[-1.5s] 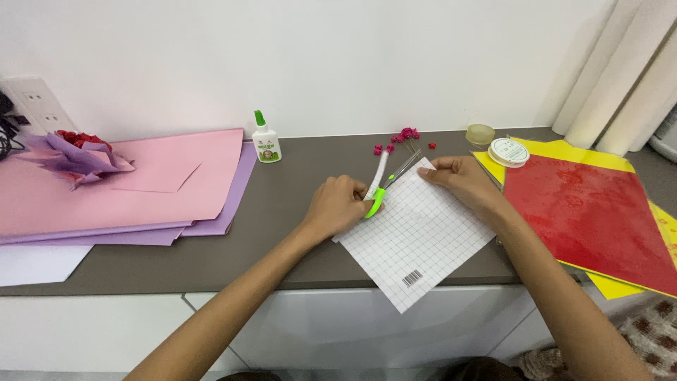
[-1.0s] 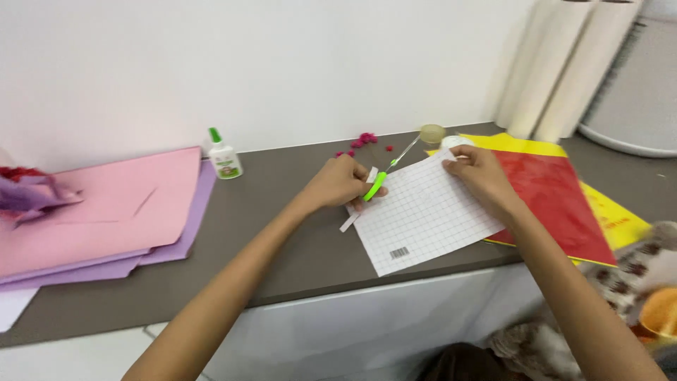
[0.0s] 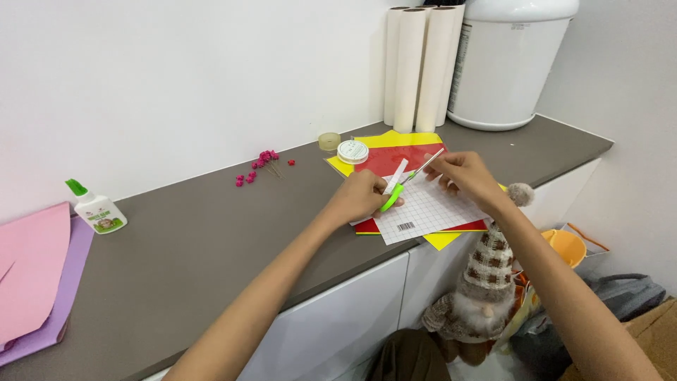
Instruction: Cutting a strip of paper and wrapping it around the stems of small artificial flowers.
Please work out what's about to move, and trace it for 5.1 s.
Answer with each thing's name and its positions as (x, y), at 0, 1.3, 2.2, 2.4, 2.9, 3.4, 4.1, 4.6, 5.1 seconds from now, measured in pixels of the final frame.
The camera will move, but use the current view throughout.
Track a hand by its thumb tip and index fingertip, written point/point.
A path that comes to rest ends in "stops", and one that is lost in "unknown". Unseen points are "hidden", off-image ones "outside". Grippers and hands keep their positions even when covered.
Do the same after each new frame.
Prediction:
green-handled scissors: (404, 183) (155, 249) (46, 295) (44, 299) (23, 303) stops
pink and white paper strip: (390, 185) (295, 186) (233, 224) (232, 223) (226, 231) (206, 216) (238, 212) (243, 213) (234, 218)
left hand: (392, 200)/(392, 201) (145, 271)/(129, 259) (10, 310)/(9, 306) (6, 305)/(14, 305) (110, 208)/(125, 224) (184, 185)/(205, 199) (195, 188)/(207, 185) (204, 195)/(209, 186) (207, 196)/(214, 196)
right hand: (428, 159)/(423, 170) (308, 157)/(308, 159) (231, 198)/(230, 193) (231, 198)/(235, 193) (217, 199)/(223, 188) (206, 186)/(203, 185) (220, 190)/(220, 184) (222, 197)/(220, 192) (202, 198)/(205, 202)

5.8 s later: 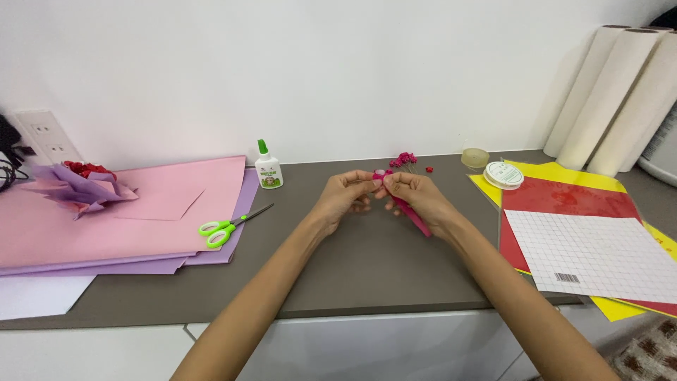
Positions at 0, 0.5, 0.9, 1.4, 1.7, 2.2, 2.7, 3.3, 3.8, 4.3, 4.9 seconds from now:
pink and white paper strip: (405, 207) (406, 207) (409, 207) (405, 202) (401, 202) (389, 208) (367, 204) (360, 206) (358, 211) (373, 194) (384, 181)

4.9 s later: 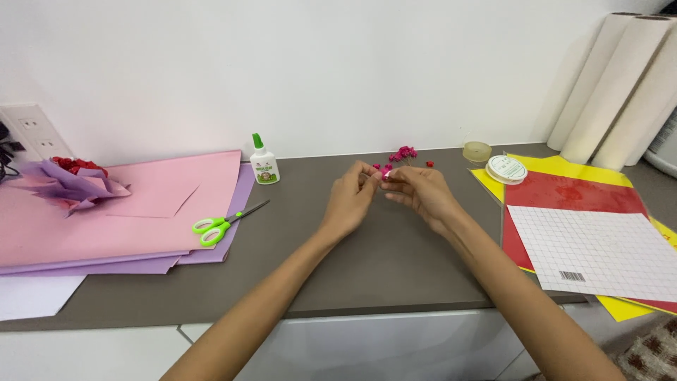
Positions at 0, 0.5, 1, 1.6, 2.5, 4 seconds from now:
pink and white paper strip: (384, 177) (384, 173) (382, 170) (381, 171) (385, 168) (384, 209)
left hand: (378, 174)/(379, 179) (379, 172)/(379, 178) (378, 167)/(381, 170) (379, 167)/(381, 167) (371, 176)/(374, 162) (374, 167)/(374, 164)

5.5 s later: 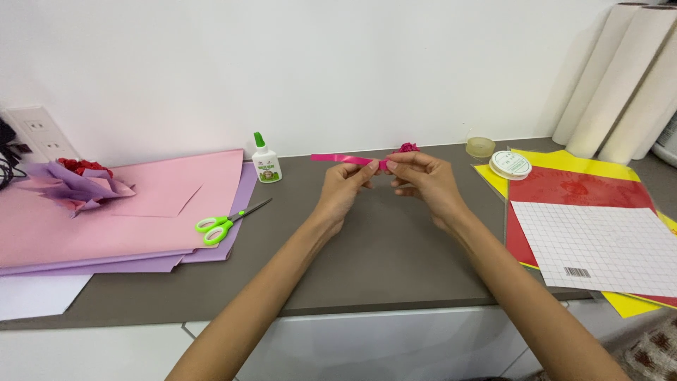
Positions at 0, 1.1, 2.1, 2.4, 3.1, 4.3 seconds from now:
pink and white paper strip: (352, 161) (359, 160) (354, 167) (352, 166) (357, 164) (366, 160)

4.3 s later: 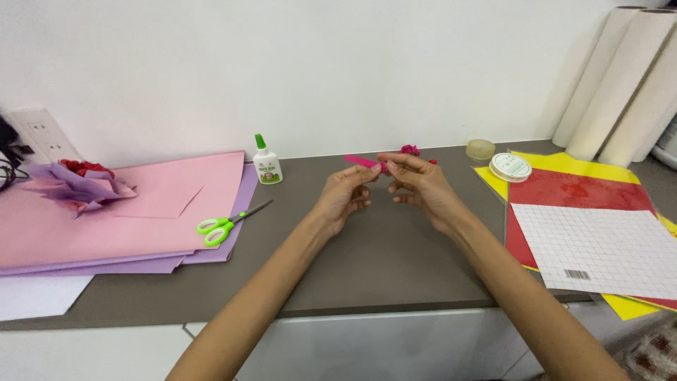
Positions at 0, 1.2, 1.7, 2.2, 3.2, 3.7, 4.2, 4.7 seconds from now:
pink and white paper strip: (367, 163) (364, 163) (365, 164) (365, 164) (366, 182) (365, 177) (357, 187) (364, 193)
left hand: (377, 170)/(378, 176) (377, 165)/(382, 173) (382, 170)/(382, 171) (383, 172)/(381, 170) (377, 183)/(378, 180) (373, 178)/(377, 175) (365, 187)/(369, 185) (371, 192)/(378, 191)
right hand: (390, 162)/(381, 156) (391, 165)/(384, 160) (389, 167)/(381, 160) (388, 169)/(383, 163) (383, 180)/(379, 176) (381, 175)/(380, 169) (374, 190)/(371, 180) (378, 194)/(375, 184)

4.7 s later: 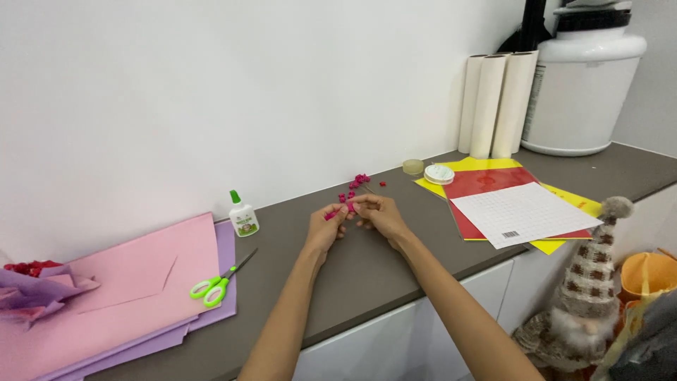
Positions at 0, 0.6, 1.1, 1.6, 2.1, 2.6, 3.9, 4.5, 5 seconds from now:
pink and white paper strip: (341, 211) (338, 209) (335, 208) (330, 201) (332, 192) (338, 187) stops
left hand: (347, 208)/(350, 207) (346, 207)/(347, 204) (343, 206)/(344, 205) (344, 199)/(343, 200) (349, 189)/(342, 188) (344, 190)/(343, 191) (345, 185)/(350, 191) (351, 186)/(352, 188) (348, 186)/(346, 187)
right hand: (354, 208)/(347, 201) (352, 206)/(348, 198) (349, 204)/(345, 198) (346, 198)/(340, 191) (346, 191)/(342, 184) (352, 190)/(348, 183) (354, 183)/(347, 179) (351, 185)/(345, 179) (352, 180)/(348, 187)

